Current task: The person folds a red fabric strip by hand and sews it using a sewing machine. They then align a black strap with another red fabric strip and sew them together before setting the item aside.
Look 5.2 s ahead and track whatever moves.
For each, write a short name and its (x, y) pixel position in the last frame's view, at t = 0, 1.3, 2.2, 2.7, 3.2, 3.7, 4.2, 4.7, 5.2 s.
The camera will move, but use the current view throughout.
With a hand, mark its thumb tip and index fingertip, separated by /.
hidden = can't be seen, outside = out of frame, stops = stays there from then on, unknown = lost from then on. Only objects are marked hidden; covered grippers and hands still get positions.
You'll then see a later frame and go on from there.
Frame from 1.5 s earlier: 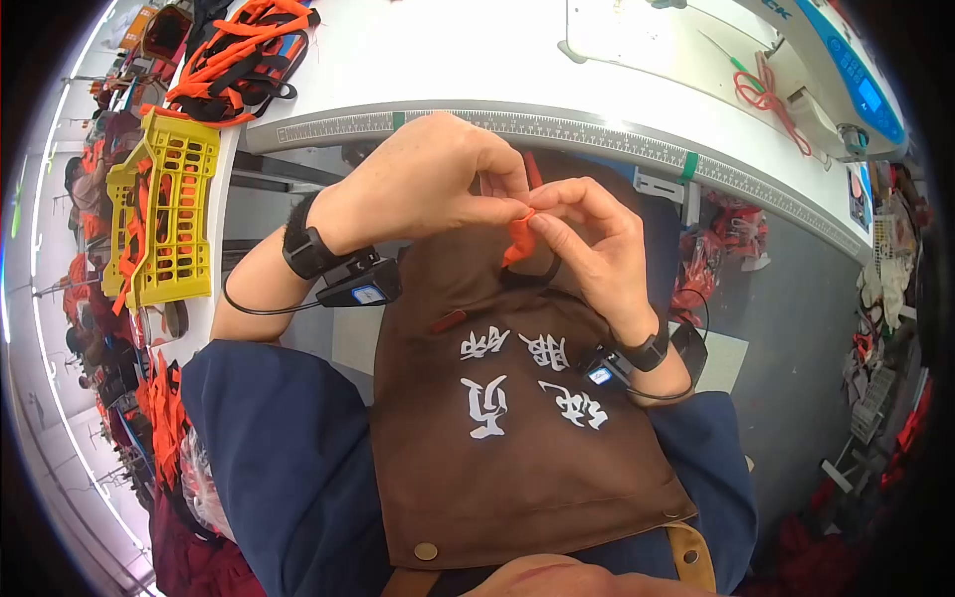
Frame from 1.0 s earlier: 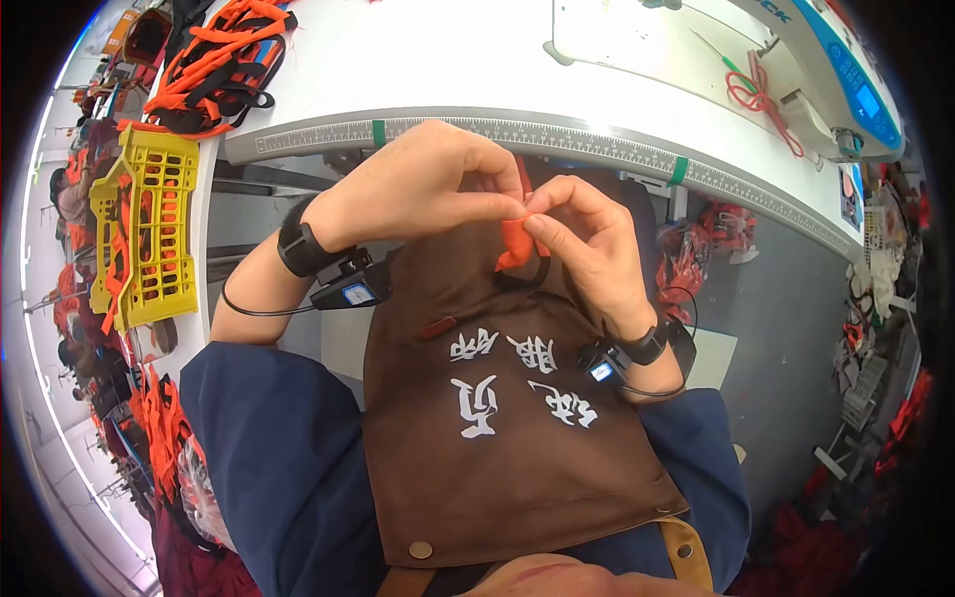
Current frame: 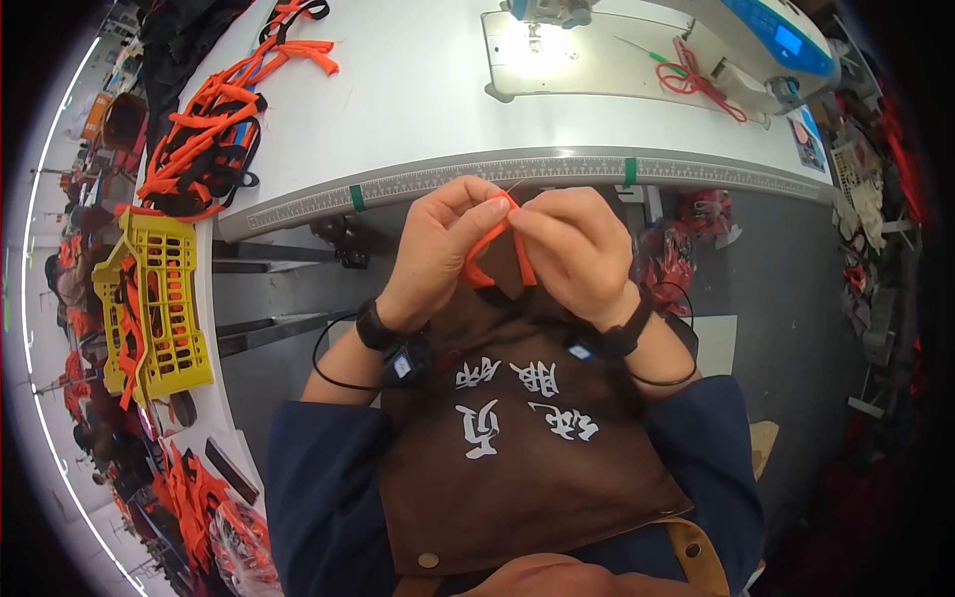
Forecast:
orange-red and black fabric strap: (485, 251) (460, 103) stops
left hand: (495, 200)/(503, 205) (526, 50)/(507, 54) stops
right hand: (528, 226)/(519, 204) (548, 75)/(547, 63) (544, 70)/(542, 55) (548, 73)/(536, 54) (551, 74)/(537, 59) stops

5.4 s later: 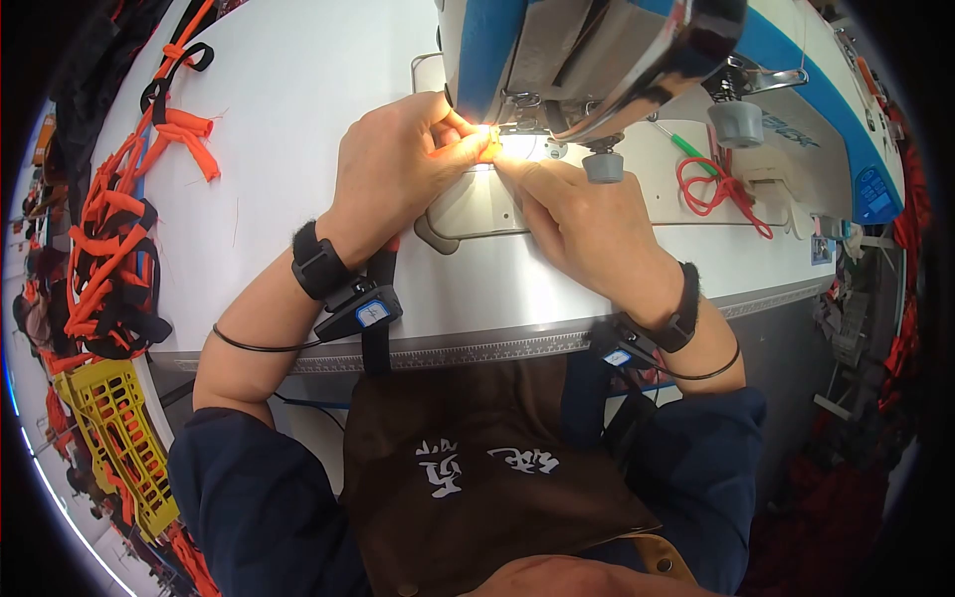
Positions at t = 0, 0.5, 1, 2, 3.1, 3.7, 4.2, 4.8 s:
orange-red and black fabric strap: (384, 266) (383, 263) (384, 263) (384, 260) (386, 259) (417, 278) (446, 295) (436, 296)
left hand: (484, 143)/(452, 145) (484, 141)/(452, 142) (483, 139)/(449, 138) (483, 140)/(440, 133) (481, 135)/(448, 122) (438, 191)/(431, 134) (461, 215)/(446, 155) (463, 231)/(445, 158)
right hand: (529, 192)/(504, 171) (526, 192)/(507, 164) (529, 190)/(504, 167) (538, 195)/(513, 164) (534, 194)/(510, 163) (532, 225)/(520, 195) (499, 245)/(487, 231) (505, 222)/(490, 206)

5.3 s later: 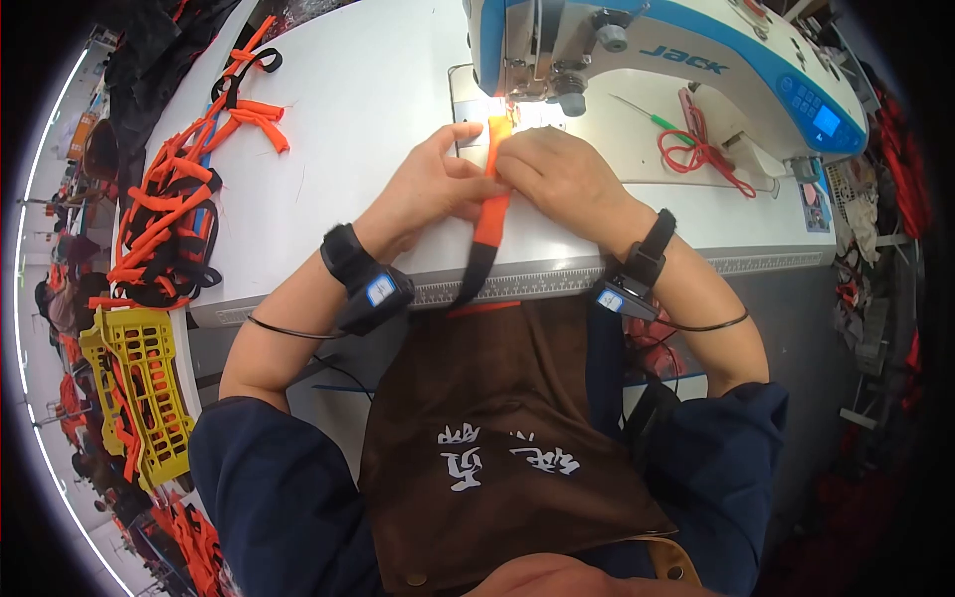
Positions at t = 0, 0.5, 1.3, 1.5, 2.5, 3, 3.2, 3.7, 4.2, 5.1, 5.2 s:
orange-red and black fabric strap: (486, 239) (490, 233) (481, 212) (486, 210) (485, 219) (494, 221) stops
left hand: (499, 185)/(482, 138) (485, 156)/(503, 128) (482, 155)/(501, 137) (481, 149)/(501, 134) (472, 148)/(490, 133) (468, 151)/(494, 130) (473, 153)/(498, 129) (473, 154)/(496, 131) (471, 153)/(494, 130) stops
right hand: (515, 180)/(516, 173) (525, 187)/(517, 175) (533, 149)/(525, 132) (525, 145)/(518, 131) (526, 166)/(515, 151) (530, 178)/(509, 152) stops

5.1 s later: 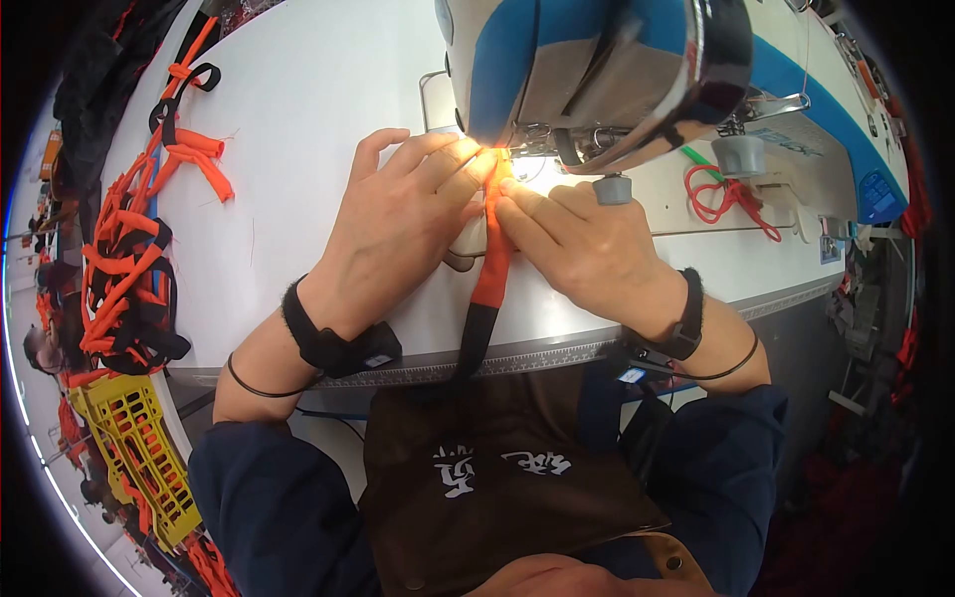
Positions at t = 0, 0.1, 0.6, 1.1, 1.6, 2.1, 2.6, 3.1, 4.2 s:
orange-red and black fabric strap: (486, 297) (487, 296) (486, 293) (467, 290) (462, 295) (464, 293) (490, 301) (494, 304) (495, 269)
left hand: (462, 205)/(481, 170) (463, 204)/(480, 168) (477, 200)/(487, 152) (491, 241)/(469, 176) (480, 255)/(437, 167) (482, 268)/(441, 174) (499, 281)/(462, 177) (496, 227)/(512, 182) (484, 192)/(476, 146)
right hand: (536, 233)/(508, 206) (533, 232)/(508, 204) (524, 224)/(521, 211) (547, 237)/(526, 216) (527, 246)/(505, 230) (509, 246)/(507, 241) (527, 265)/(525, 259) (534, 275)/(529, 265) (530, 247)/(514, 226)

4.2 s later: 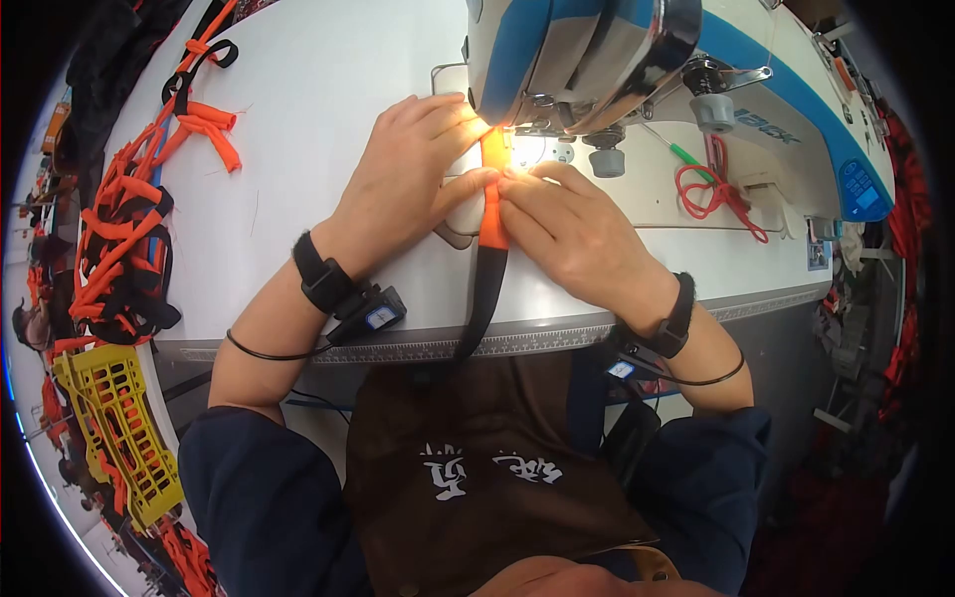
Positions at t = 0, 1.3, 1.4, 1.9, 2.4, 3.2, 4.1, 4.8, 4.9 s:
orange-red and black fabric strap: (492, 248) (496, 231) (496, 232) (504, 237) (503, 227) stops
left hand: (486, 175)/(481, 131) (487, 174)/(486, 131) (488, 179)/(488, 135) (491, 199)/(496, 156) (487, 179)/(489, 141) (491, 185)/(491, 170) (490, 194)/(494, 166) (489, 187)/(495, 160) (491, 184)/(496, 154)
right hand: (527, 228)/(513, 206) (527, 224)/(512, 198) (529, 226)/(513, 200) (534, 228)/(518, 203) (533, 215)/(509, 185) (529, 221)/(508, 187) (531, 204)/(516, 173) (540, 195)/(521, 164) (543, 193)/(523, 164)

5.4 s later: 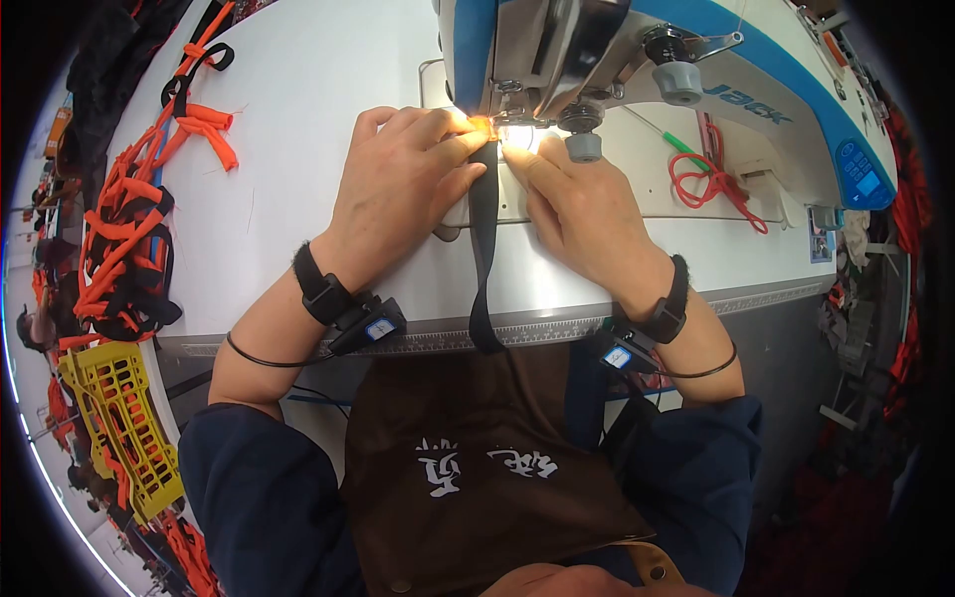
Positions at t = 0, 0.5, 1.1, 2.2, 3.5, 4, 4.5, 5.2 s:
orange-red and black fabric strap: (483, 212) (483, 206) (483, 209) (482, 227) (523, 149) (515, 137) stops
right hand: (534, 186)/(512, 156) (534, 189)/(510, 156) (527, 194)/(496, 161) (499, 224)/(484, 190) (543, 207)/(543, 175) (515, 181)/(508, 150) stops

